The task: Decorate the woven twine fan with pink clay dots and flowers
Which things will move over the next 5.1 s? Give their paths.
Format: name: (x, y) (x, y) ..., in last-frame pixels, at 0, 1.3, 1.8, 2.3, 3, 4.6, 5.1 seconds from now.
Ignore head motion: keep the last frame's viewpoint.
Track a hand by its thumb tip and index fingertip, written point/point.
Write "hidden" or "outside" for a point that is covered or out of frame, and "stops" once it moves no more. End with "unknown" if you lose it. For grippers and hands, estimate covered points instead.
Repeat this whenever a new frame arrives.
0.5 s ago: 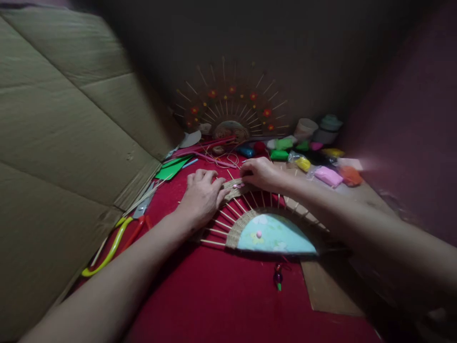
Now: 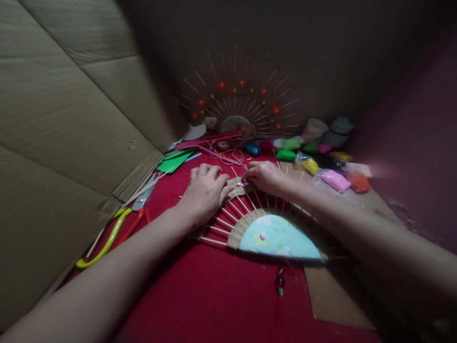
small pink clay dot: (262, 236) (262, 236) hidden hidden (240, 180) stops
left hand: (232, 188)/(228, 180) (237, 192)/(238, 190) (266, 236)/(264, 239) (241, 176)/(239, 178) (239, 178)/(240, 180) (221, 172)/(220, 173) (220, 174)/(221, 171)
right hand: (248, 178)/(243, 183) (251, 181)/(244, 185) (252, 182)/(244, 183) (252, 181)/(244, 183) (250, 182)/(243, 183) (279, 161)/(265, 161) (297, 242)/(287, 230)

